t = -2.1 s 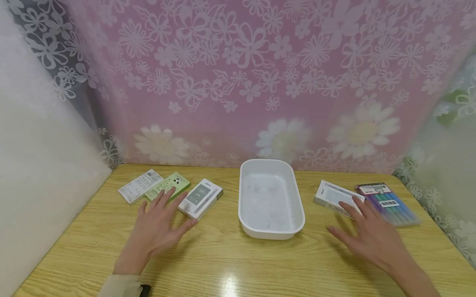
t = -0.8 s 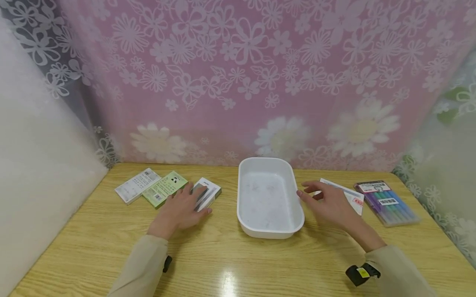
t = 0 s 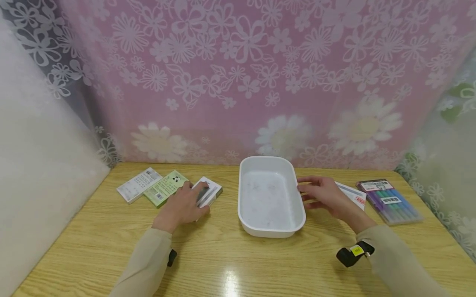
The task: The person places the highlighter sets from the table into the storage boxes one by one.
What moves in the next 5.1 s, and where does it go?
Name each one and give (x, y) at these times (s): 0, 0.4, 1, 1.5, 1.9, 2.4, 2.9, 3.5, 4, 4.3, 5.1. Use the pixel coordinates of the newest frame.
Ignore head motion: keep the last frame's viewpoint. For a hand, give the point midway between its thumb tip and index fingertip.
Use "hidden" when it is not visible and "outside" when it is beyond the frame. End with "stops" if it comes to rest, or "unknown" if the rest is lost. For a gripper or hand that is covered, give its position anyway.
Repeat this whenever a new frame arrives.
white and gray highlighter box: (204, 196) (204, 195) (205, 192) (212, 186) (227, 188) (249, 192) (261, 199) (269, 205) (275, 210) (274, 211) (273, 215)
left hand: (214, 194) (214, 195) (216, 192) (222, 189) (236, 192) (256, 200) (268, 206) (277, 212) (284, 216) (283, 217) (284, 220)

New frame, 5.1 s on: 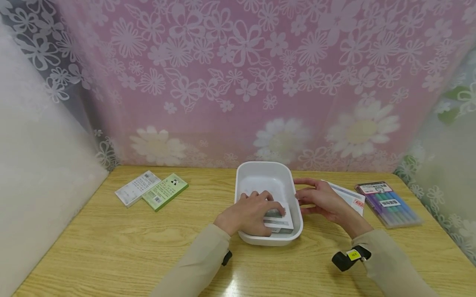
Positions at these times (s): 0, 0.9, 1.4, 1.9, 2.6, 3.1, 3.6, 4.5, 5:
left hand: (282, 223) (280, 224) (285, 215) (282, 206) (261, 199) (247, 196) (231, 191) (209, 186) (196, 184)

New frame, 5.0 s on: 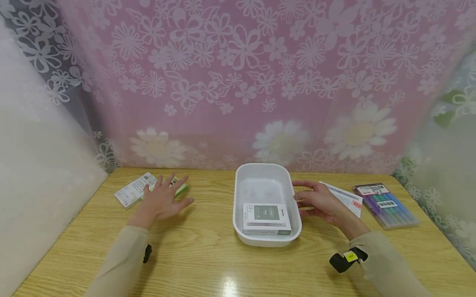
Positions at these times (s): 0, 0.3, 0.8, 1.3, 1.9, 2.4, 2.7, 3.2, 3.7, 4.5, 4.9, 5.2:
green panda highlighter box: (173, 189) (173, 189) (173, 187) (174, 193) (177, 202) (195, 185) (213, 179) (229, 175) (242, 169) (258, 168) (262, 171) (262, 174)
left hand: (195, 186) (191, 183) (190, 184) (187, 191) (194, 197) (212, 184) (228, 179) (243, 179) (255, 173) (271, 173) (275, 176) (275, 180)

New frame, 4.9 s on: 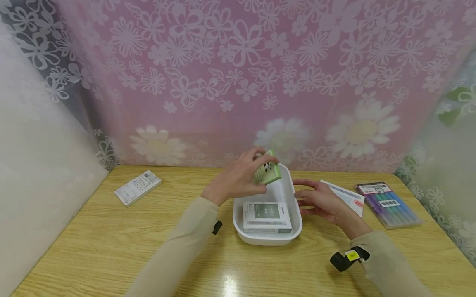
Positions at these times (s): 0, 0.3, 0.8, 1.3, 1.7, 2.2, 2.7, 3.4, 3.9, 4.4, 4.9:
green panda highlighter box: (263, 170) (263, 173) (265, 179) (267, 182) (268, 185) (268, 190) (267, 190) (262, 190) stops
left hand: (276, 174) (276, 179) (278, 182) (281, 184) (281, 187) (274, 192) (275, 187) (273, 188) (263, 185) (249, 186) (234, 186)

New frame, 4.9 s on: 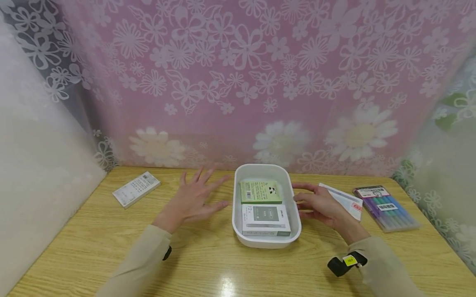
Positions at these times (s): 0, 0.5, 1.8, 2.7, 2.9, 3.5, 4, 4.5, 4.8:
slim white highlighter box with barcode: (136, 189) (136, 189) (136, 189) (146, 185) (145, 190) (146, 192) (156, 187) (172, 183) (182, 184)
left hand: (234, 188) (216, 187) (171, 184) (162, 185) (162, 186) (164, 189) (170, 186) (186, 185) (197, 187)

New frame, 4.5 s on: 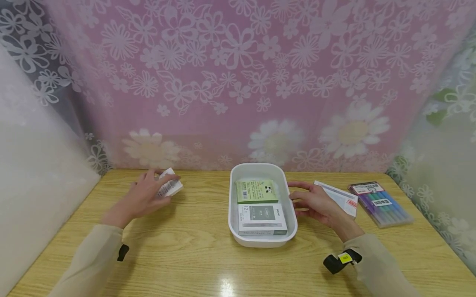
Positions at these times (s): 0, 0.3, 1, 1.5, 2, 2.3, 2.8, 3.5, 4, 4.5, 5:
slim white highlighter box with barcode: (165, 186) (175, 186) (191, 189) (202, 190) (213, 192) (223, 191) (237, 192) (260, 196) (267, 202) (266, 207) (267, 212)
left hand: (181, 187) (192, 189) (207, 193) (217, 195) (229, 197) (238, 197) (252, 200) (274, 204) (280, 210) (279, 213) (280, 217)

